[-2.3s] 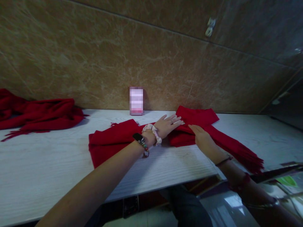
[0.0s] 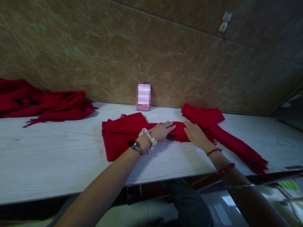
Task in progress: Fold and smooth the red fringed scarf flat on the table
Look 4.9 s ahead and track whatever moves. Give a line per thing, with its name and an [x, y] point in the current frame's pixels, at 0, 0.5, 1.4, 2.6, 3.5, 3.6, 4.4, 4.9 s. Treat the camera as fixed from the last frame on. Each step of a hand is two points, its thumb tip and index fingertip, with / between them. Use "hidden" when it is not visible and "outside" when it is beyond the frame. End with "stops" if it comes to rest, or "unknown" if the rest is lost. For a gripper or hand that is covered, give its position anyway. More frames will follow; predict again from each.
red fringed scarf: [151, 128] [153, 130] [153, 132] [154, 132] [133, 131] [131, 131] [134, 134] [138, 134]
left hand: [165, 132]/[176, 127] [163, 138]/[179, 132] [177, 141]/[183, 132] [179, 143]/[182, 131] [153, 144]/[158, 132] [151, 144]/[156, 131] [134, 124]/[138, 121] [139, 136]/[142, 129]
right hand: [185, 128]/[183, 123] [185, 127]/[182, 123] [193, 130]/[189, 124] [189, 128]/[183, 125] [165, 130]/[163, 124] [162, 128]/[161, 123] [154, 131]/[149, 122] [154, 124]/[152, 118]

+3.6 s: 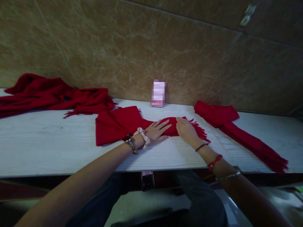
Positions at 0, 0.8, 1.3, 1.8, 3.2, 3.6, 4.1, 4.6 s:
red fringed scarf: [148, 125] [152, 128] [154, 127] [149, 127] [152, 126] stops
left hand: [167, 137]/[171, 126] [152, 118]/[155, 115] [155, 129]/[157, 123] [158, 132]/[163, 127] [158, 128]/[164, 127] [156, 124]/[161, 123] [162, 126]/[161, 126] [162, 125]/[162, 125]
right hand: [177, 123]/[175, 119] [170, 125]/[165, 117] [170, 119]/[167, 114] [171, 121]/[167, 116] [172, 131]/[165, 125] [173, 125]/[171, 125] [174, 124]/[170, 126] [177, 122]/[173, 125]

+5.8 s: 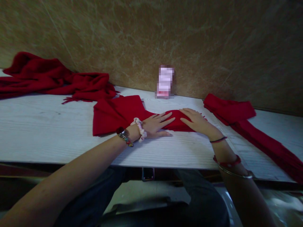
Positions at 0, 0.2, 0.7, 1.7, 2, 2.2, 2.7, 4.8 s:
red fringed scarf: [150, 116] [149, 116] [149, 116] [150, 116] [151, 116] [151, 116] [150, 116] [143, 117]
left hand: [170, 135]/[174, 119] [170, 133]/[174, 119] [160, 124]/[176, 121] [178, 124]/[181, 116] [176, 124]/[176, 112] [176, 124]/[175, 112] [176, 124]/[172, 112] unknown
right hand: [181, 119]/[178, 110] [183, 117]/[179, 109] [192, 114]/[187, 108] [196, 109]/[191, 103] [186, 116]/[182, 111] [195, 114]/[191, 108] [182, 116]/[178, 110] [147, 124]/[143, 116]

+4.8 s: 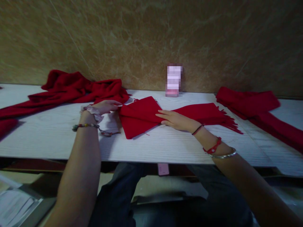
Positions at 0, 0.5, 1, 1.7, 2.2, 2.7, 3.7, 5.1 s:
red fringed scarf: [156, 116] [155, 116] [141, 118] [141, 122] [142, 120] [141, 119] [143, 120] [142, 122]
right hand: [161, 123]/[155, 115] [162, 125]/[156, 116] [164, 126]/[160, 114] [176, 127]/[172, 116] [171, 123]/[168, 112] [201, 113]/[200, 107] [171, 123]/[163, 120] [176, 122]/[164, 120]

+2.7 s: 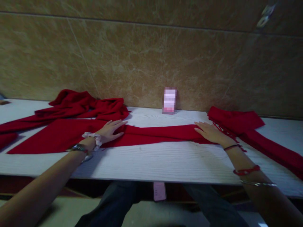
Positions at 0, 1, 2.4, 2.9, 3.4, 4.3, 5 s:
red fringed scarf: [140, 135] [141, 136] [140, 138] [140, 136] [140, 138] [144, 136] [149, 136]
left hand: [123, 132]/[127, 123] [119, 137]/[126, 131] [106, 141]/[119, 141] [113, 138]/[121, 134] [111, 144]/[124, 139] [128, 143]/[138, 140] [151, 136]/[157, 130]
right hand: [196, 129]/[195, 124] [167, 139]/[160, 136] [173, 138]/[161, 136] [172, 140]/[161, 139] [173, 140]/[162, 140] [173, 139]/[162, 138] [166, 145]/[161, 136]

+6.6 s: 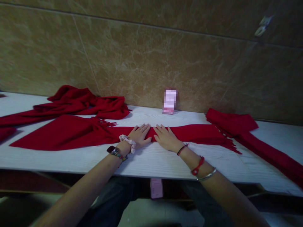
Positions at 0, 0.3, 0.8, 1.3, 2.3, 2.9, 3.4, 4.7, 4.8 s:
left hand: [151, 138]/[150, 127] [151, 138]/[150, 126] [156, 136]/[155, 126] [171, 136]/[170, 127] [172, 137]/[171, 128] [160, 134]/[159, 125] [133, 136]/[136, 127] [118, 142]/[134, 136] [118, 143]/[134, 137]
right hand: [156, 135]/[155, 127] [178, 134]/[176, 127] [197, 127]/[195, 119] [200, 130]/[198, 125] [203, 127]/[200, 121] [169, 136]/[167, 129] [167, 134]/[164, 128] [156, 139]/[143, 139] [156, 140]/[143, 139]

